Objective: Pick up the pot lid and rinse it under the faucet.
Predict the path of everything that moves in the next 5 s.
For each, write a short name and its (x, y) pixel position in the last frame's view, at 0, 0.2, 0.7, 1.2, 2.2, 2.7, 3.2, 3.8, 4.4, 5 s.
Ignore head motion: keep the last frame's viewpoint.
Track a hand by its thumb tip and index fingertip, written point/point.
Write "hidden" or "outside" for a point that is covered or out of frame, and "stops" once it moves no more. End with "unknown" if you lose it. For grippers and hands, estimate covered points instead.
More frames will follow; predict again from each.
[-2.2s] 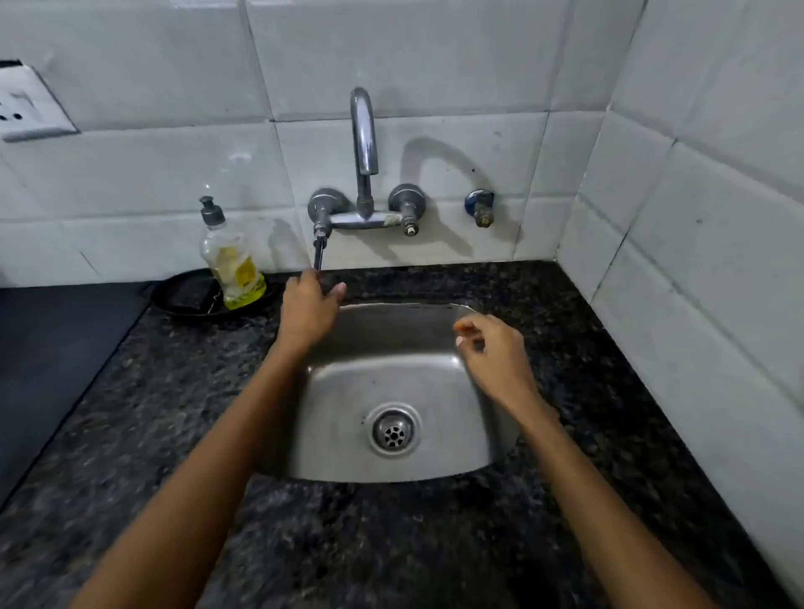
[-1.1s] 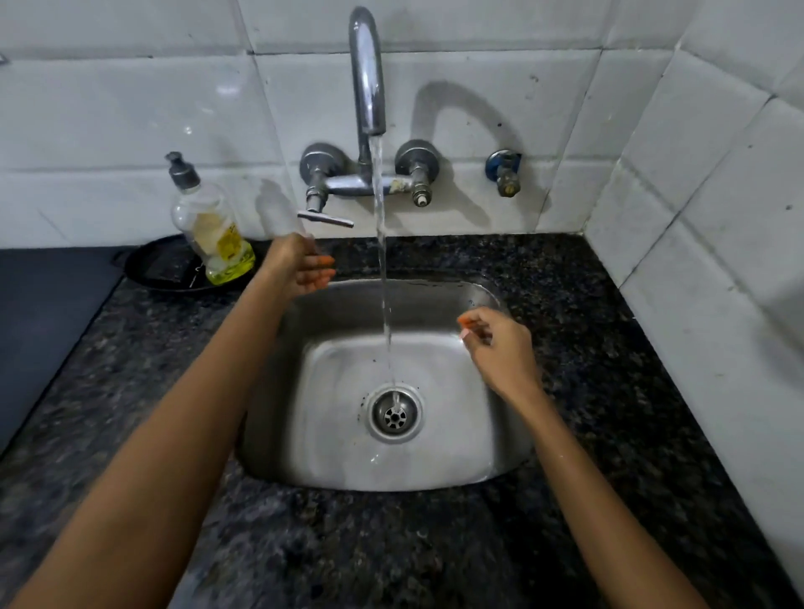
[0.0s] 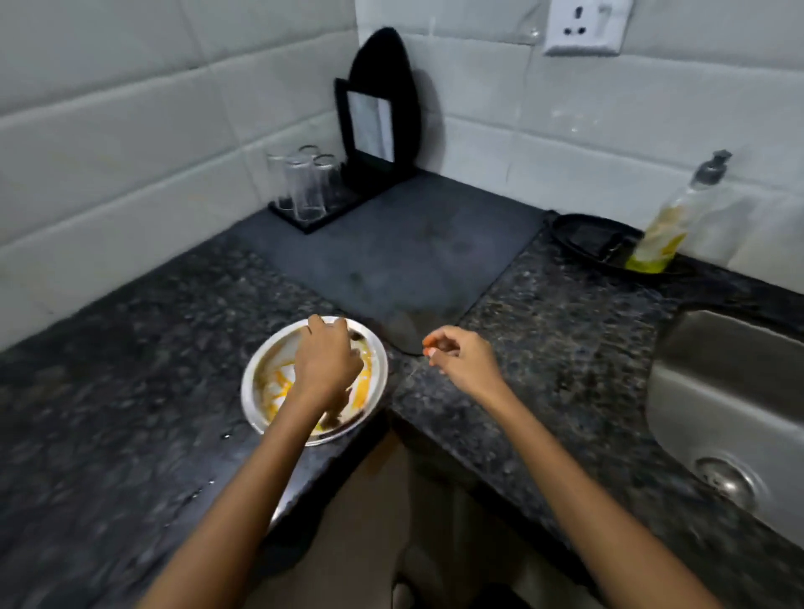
steel pot lid with black knob: (314, 380) (314, 380) (320, 377) (545, 314) outside outside outside outside outside outside
left hand: (351, 353)/(339, 335) (334, 355)/(308, 341) (333, 353)/(311, 351) (526, 322)/(546, 327) (770, 360)/(773, 374) (744, 363)/(772, 372) (760, 367)/(781, 379) (761, 379)/(802, 386) (759, 371)/(785, 384) (743, 345)/(762, 376)
right hand: (428, 355)/(422, 347) (401, 351)/(394, 344) (413, 346)/(405, 343) (612, 346)/(600, 353) outside outside (792, 392)/(792, 349) (798, 400)/(782, 363) (797, 385)/(799, 348) outside

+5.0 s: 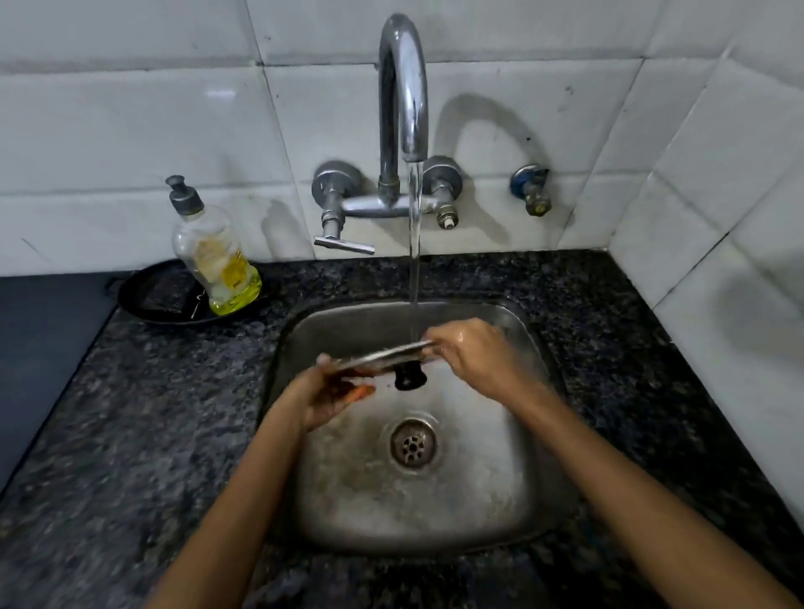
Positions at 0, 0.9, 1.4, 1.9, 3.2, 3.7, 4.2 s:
steel pot lid with black knob: (392, 360) (401, 349) (403, 362) (404, 362) (405, 364) (413, 377) (416, 378)
left hand: (328, 352)/(354, 371) (358, 326)/(363, 318) (379, 323)/(388, 318) (373, 326)/(400, 326) (328, 376)/(343, 363) (343, 387)/(348, 383) (338, 385)/(355, 380)
right hand: (428, 343)/(424, 350) (429, 279)/(461, 300) (395, 300)/(411, 306) (384, 311)/(401, 306) (372, 412)/(363, 382) (397, 355)/(405, 311) (372, 426)/(375, 395)

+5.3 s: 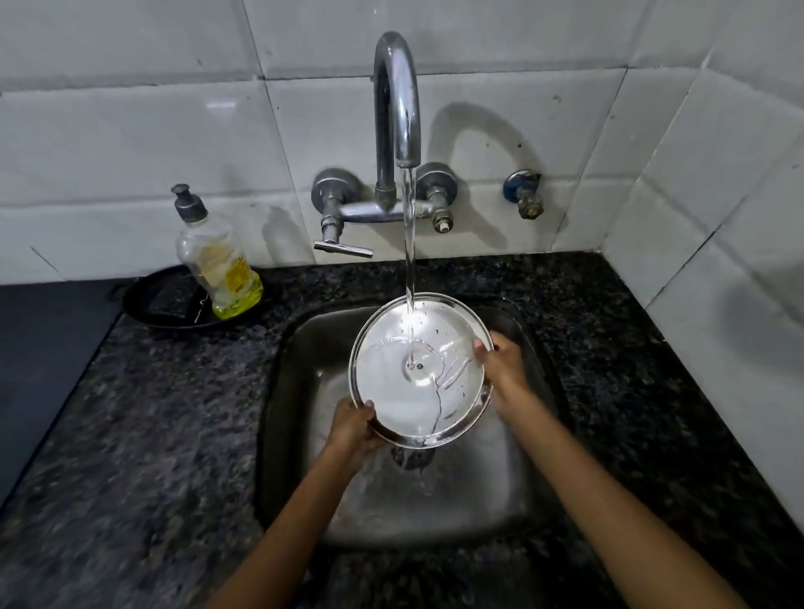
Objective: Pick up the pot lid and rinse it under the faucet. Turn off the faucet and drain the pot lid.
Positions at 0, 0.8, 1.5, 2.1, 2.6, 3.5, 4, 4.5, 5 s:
steel pot lid with black knob: (421, 370) (386, 369) (396, 367) (415, 373) (429, 342) (404, 281) (408, 268) (412, 267) (412, 290)
chrome faucet lever handle: (343, 249) (343, 249) (343, 249) (330, 247) (327, 264) stops
left hand: (372, 407)/(377, 400) (334, 413)/(338, 395) (346, 261)/(341, 273) (330, 268)/(312, 249) (417, 371)/(416, 335) (328, 238)/(323, 251) (324, 223)/(321, 234) (325, 222)/(320, 227) (339, 251)/(347, 252)
right hand: (470, 344)/(465, 337) (399, 401)/(412, 372) (406, 320)/(411, 330) (434, 329)/(435, 321) (424, 329)/(451, 295) (489, 257)/(479, 236) (499, 243)/(491, 221) (504, 242)/(498, 225) (491, 268)/(489, 256)

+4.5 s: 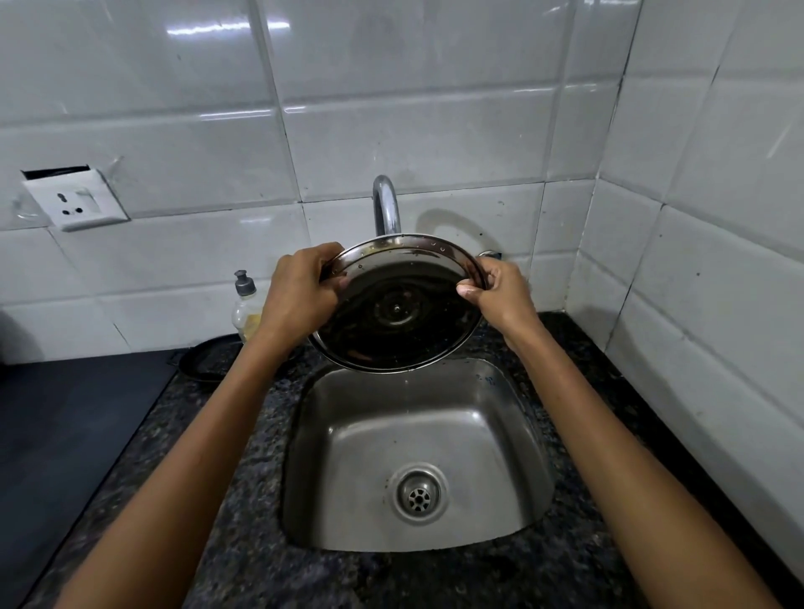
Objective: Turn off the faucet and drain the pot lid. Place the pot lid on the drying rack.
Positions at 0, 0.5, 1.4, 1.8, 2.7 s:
steel pot lid with black knob: (397, 304) (399, 321) outside outside outside
left hand: (343, 276)/(340, 278) (351, 294)/(356, 293) outside outside outside
right hand: (457, 289)/(453, 278) (454, 308)/(452, 300) (121, 444)/(80, 428) outside outside

